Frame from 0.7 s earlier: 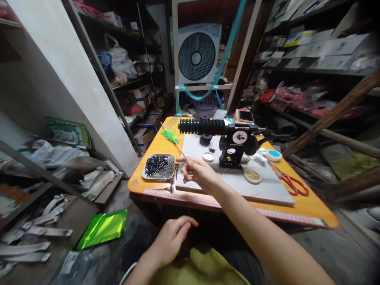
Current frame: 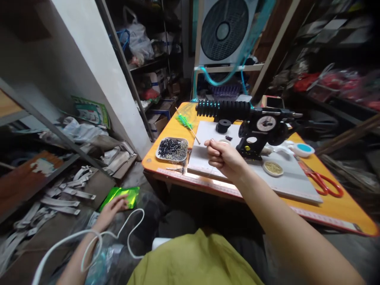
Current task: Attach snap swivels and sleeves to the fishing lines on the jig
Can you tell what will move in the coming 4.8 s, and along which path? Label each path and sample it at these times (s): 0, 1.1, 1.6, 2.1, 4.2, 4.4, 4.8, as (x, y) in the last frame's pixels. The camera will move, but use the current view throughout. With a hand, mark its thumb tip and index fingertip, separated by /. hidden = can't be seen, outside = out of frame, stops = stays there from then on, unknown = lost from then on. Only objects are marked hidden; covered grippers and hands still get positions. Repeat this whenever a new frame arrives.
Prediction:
thin fishing line: (169, 171) (207, 175) (206, 134) (209, 132) (207, 132) (207, 132) (206, 143)
black crank handle of the winding jig: (308, 127) (305, 122) (284, 130) (287, 144) hidden (297, 144) (287, 148)
left hand: (128, 194)/(130, 198) (209, 186)/(212, 200) (207, 139)/(209, 152) (213, 137)/(214, 151) (209, 141)/(211, 150) (209, 142)/(209, 153) (206, 161)/(207, 171)
right hand: (207, 139)/(203, 144) (323, 130)/(324, 111) (298, 135)/(284, 130) (293, 150)/(285, 146) unknown

